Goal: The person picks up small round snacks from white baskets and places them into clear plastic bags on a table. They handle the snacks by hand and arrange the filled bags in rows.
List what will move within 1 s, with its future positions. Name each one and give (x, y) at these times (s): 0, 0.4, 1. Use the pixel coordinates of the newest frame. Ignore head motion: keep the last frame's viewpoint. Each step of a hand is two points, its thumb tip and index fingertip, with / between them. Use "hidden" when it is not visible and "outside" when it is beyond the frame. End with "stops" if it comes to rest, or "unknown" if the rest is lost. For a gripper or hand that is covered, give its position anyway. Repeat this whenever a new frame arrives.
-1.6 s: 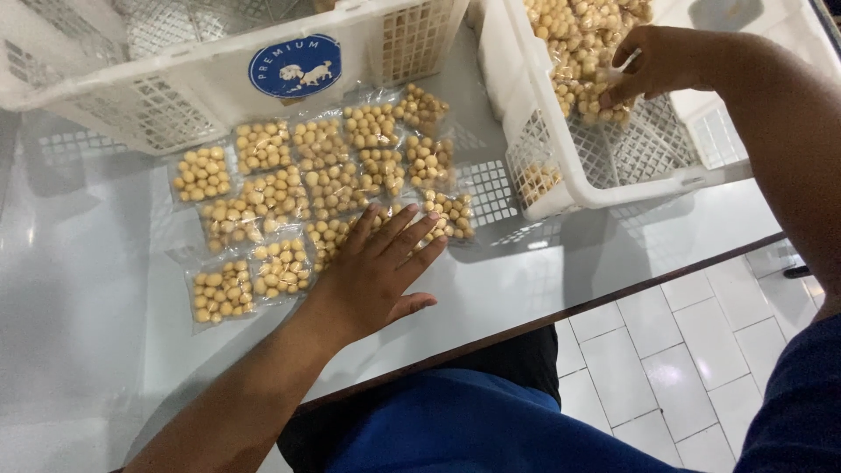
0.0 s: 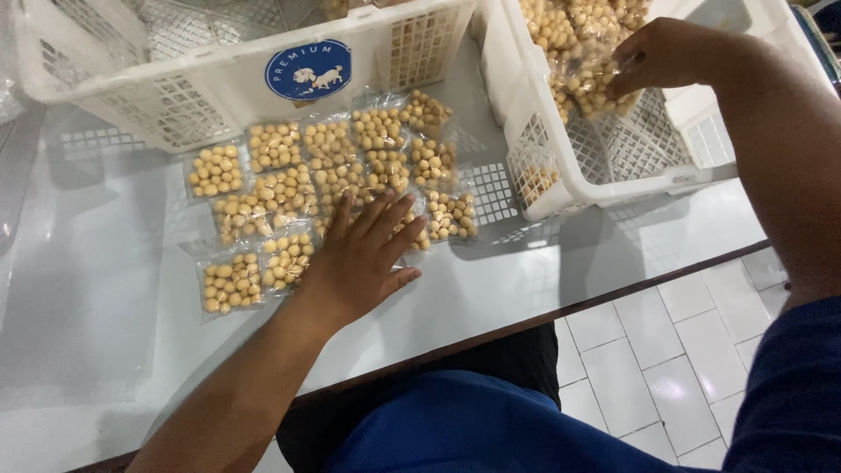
bunch of clear bags of round snacks: (595, 76) (544, 141) (406, 316)
left hand: (417, 270)/(420, 220) (394, 250)/(387, 196) (394, 322)/(386, 274)

